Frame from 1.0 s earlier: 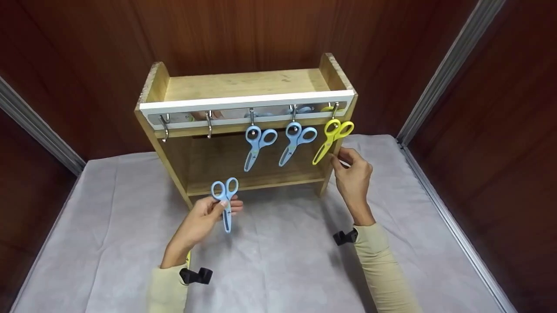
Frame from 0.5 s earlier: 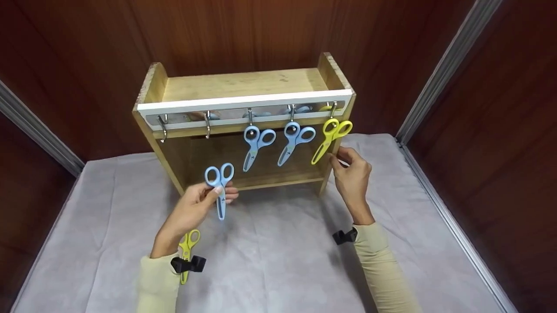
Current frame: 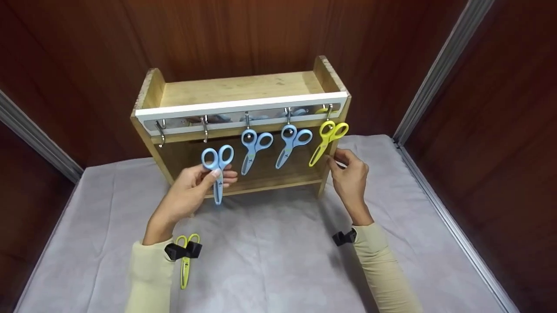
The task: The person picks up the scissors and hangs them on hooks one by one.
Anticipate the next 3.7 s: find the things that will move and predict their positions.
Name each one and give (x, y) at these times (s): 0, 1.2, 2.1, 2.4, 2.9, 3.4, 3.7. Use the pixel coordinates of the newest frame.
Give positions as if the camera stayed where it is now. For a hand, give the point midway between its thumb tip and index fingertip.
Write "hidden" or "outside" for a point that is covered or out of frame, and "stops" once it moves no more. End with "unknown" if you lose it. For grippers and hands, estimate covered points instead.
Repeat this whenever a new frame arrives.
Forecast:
light blue scissors: (218, 173) (215, 157) stops
left hand: (231, 167) (228, 151) (221, 165) (212, 177) (203, 205) (186, 233) (184, 243)

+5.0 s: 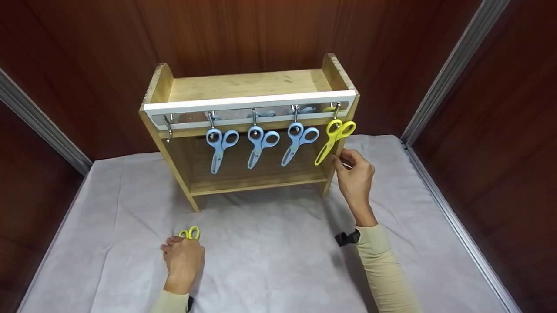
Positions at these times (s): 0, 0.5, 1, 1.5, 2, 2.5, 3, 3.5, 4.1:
yellow scissors: (187, 249) (183, 241) (184, 234) (191, 228) (189, 216) (187, 201) (182, 184) (176, 169) (179, 162)
left hand: (188, 237) (192, 241) (194, 233) (205, 219) (206, 207) (206, 193) (201, 176) (197, 161) (198, 153)

